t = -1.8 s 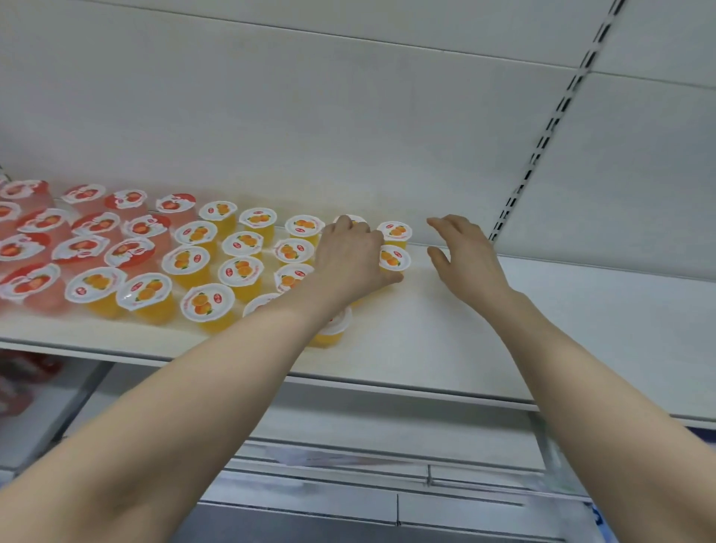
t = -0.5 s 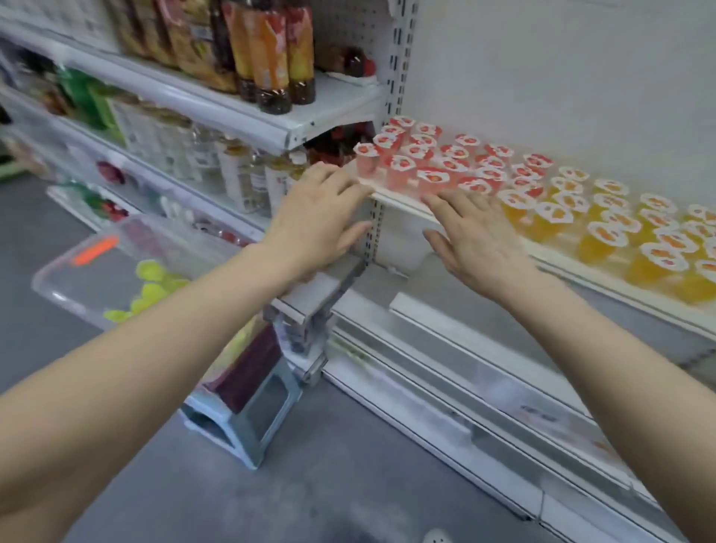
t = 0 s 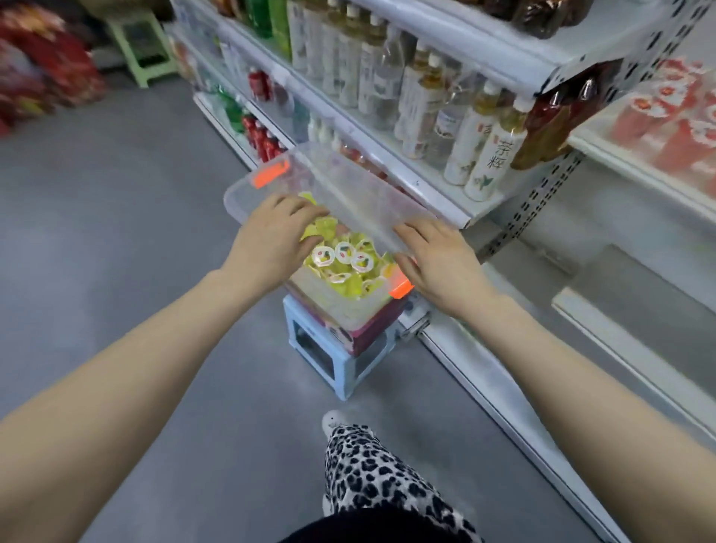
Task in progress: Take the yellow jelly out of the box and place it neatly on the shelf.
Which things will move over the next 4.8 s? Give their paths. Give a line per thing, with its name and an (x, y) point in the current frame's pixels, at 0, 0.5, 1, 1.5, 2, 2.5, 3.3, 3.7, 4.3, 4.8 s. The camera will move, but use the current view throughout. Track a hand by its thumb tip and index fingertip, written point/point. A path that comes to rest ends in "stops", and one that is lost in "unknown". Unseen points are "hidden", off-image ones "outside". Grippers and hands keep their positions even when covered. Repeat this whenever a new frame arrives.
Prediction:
orange-yellow jelly cup: hidden (289, 247) (293, 245) (357, 215) (384, 234) (377, 235) (463, 239) outside outside outside
orange-yellow jelly cup: hidden (395, 271) (395, 271) (393, 270) (391, 269) (368, 251) (422, 205) (677, 300) outside outside
left hand: (317, 241)/(318, 214) (277, 210)/(281, 200) (267, 212)/(271, 209) (311, 215)/(320, 206) (375, 268)/(399, 253) (359, 258)/(378, 244) (412, 222)/(446, 200) (659, 336)/(708, 293) outside outside
right hand: (399, 255)/(402, 234) (320, 257)/(318, 238) (288, 254)/(292, 244) (350, 223)/(359, 220) (379, 242)/(397, 239) (371, 244)/(388, 237) (455, 241)/(477, 255) outside outside outside

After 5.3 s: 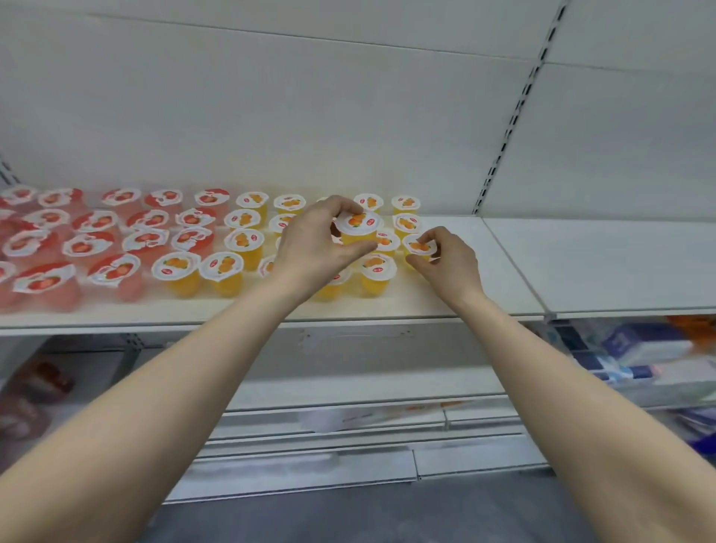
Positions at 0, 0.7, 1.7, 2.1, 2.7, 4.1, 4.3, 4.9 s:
orange-yellow jelly cup: (358, 227) (433, 274) (425, 274) stops
left hand: (377, 242)/(363, 214) (443, 284)/(426, 244) (333, 256)/(312, 233) (103, 360)/(70, 328) outside outside outside outside
right hand: (409, 256)/(421, 245) (462, 258)/(452, 232) (393, 241)/(383, 213) (217, 311)/(207, 271) outside outside outside outside

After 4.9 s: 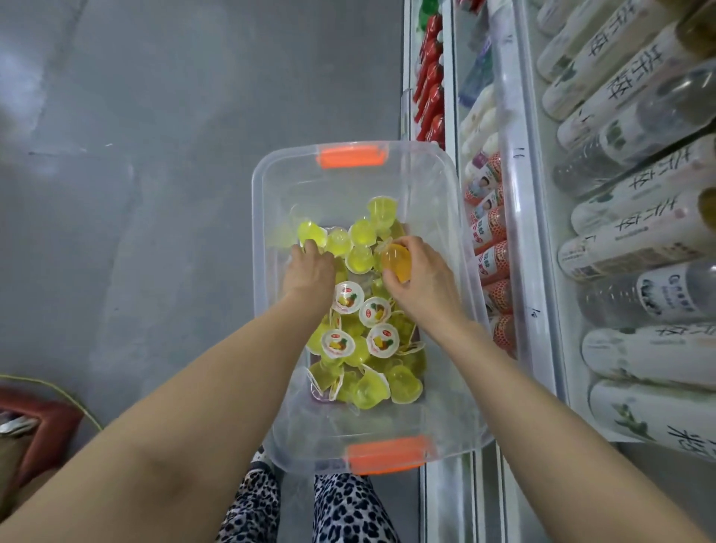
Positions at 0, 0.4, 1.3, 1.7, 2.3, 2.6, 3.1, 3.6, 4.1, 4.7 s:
orange-yellow jelly cup: (394, 260) (404, 254) outside outside hidden hidden hidden hidden hidden hidden
orange-yellow jelly cup: (328, 271) (340, 259) outside outside hidden hidden hidden hidden hidden hidden
left hand: (318, 281)/(320, 262) (333, 269)/(322, 249) outside/(433, 507) outside unknown
right hand: (385, 267)/(398, 242) (389, 260)/(403, 237) outside unknown

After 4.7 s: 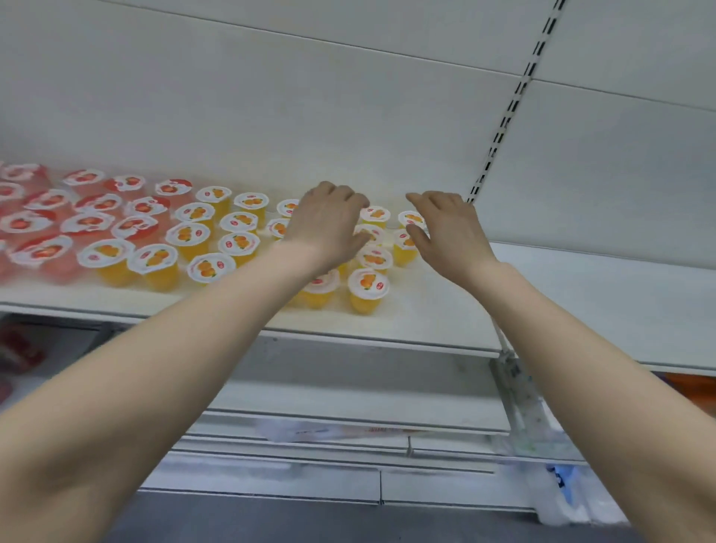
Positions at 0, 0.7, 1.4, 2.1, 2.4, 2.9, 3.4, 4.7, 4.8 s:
left hand: (367, 230)/(363, 200) outside outside outside outside outside outside outside outside
right hand: (413, 225)/(413, 195) outside outside outside outside outside outside outside outside

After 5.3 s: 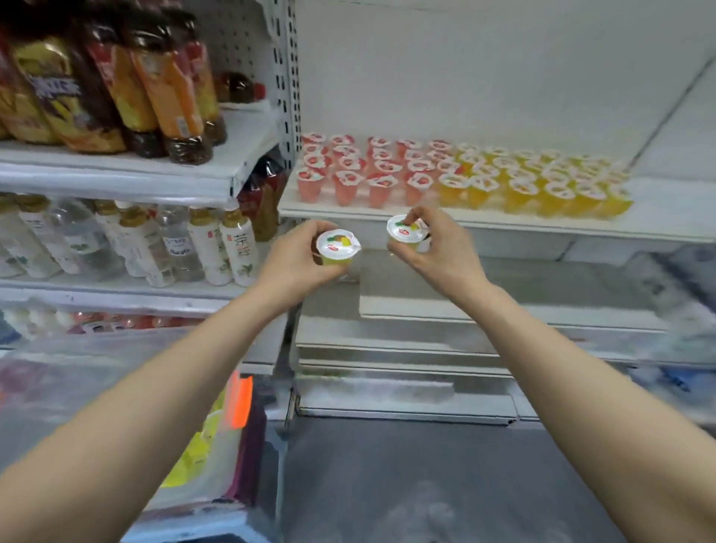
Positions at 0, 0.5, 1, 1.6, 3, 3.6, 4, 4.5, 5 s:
yellow-green pineapple jelly cup: (407, 231) (668, 209) (699, 184) (644, 187) stops
yellow-green pineapple jelly cup: (337, 247) (581, 212) (619, 172) (617, 155) (649, 204) stops
left hand: (349, 268)/(339, 234) (605, 232)/(587, 200) (641, 185)/(626, 161) (640, 164)/(623, 142) (667, 189)/(632, 169) (524, 197)/(500, 178) (355, 274)/(328, 251) (133, 445)/(109, 433) (73, 463)/(55, 456)
right hand: (390, 245)/(407, 227) (653, 220)/(675, 204) (684, 186)/(702, 178) (638, 190)/(649, 181) (675, 168)/(667, 154) (554, 185)/(538, 172) (401, 256)/(381, 235) (224, 372)/(205, 355) (151, 425)/(116, 434)

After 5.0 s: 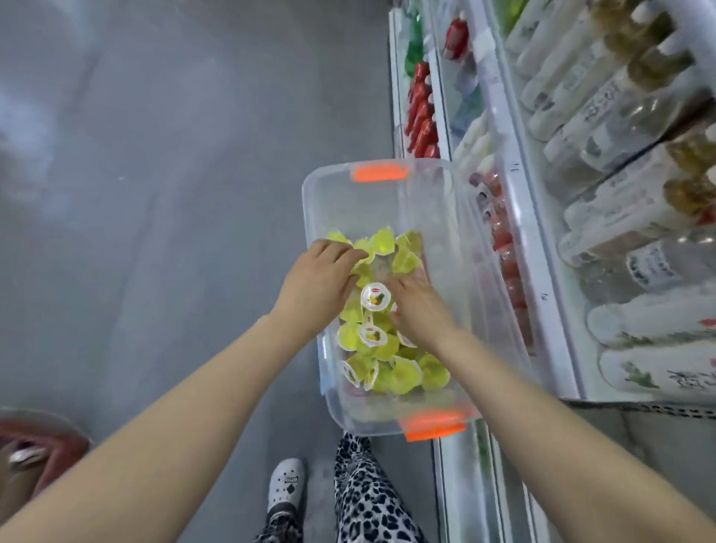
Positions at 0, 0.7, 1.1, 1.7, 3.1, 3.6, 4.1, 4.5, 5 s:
yellow-green pineapple jelly cup: hidden hidden hidden (390, 235) outside hidden hidden hidden hidden
left hand: (352, 276)/(357, 258) (376, 252)/(388, 229) (374, 242)/(389, 230) (393, 245)/(396, 234) outside unknown
right hand: (394, 309)/(383, 280) (416, 303)/(420, 269) (425, 312)/(421, 281) (425, 311)/(432, 276) unknown

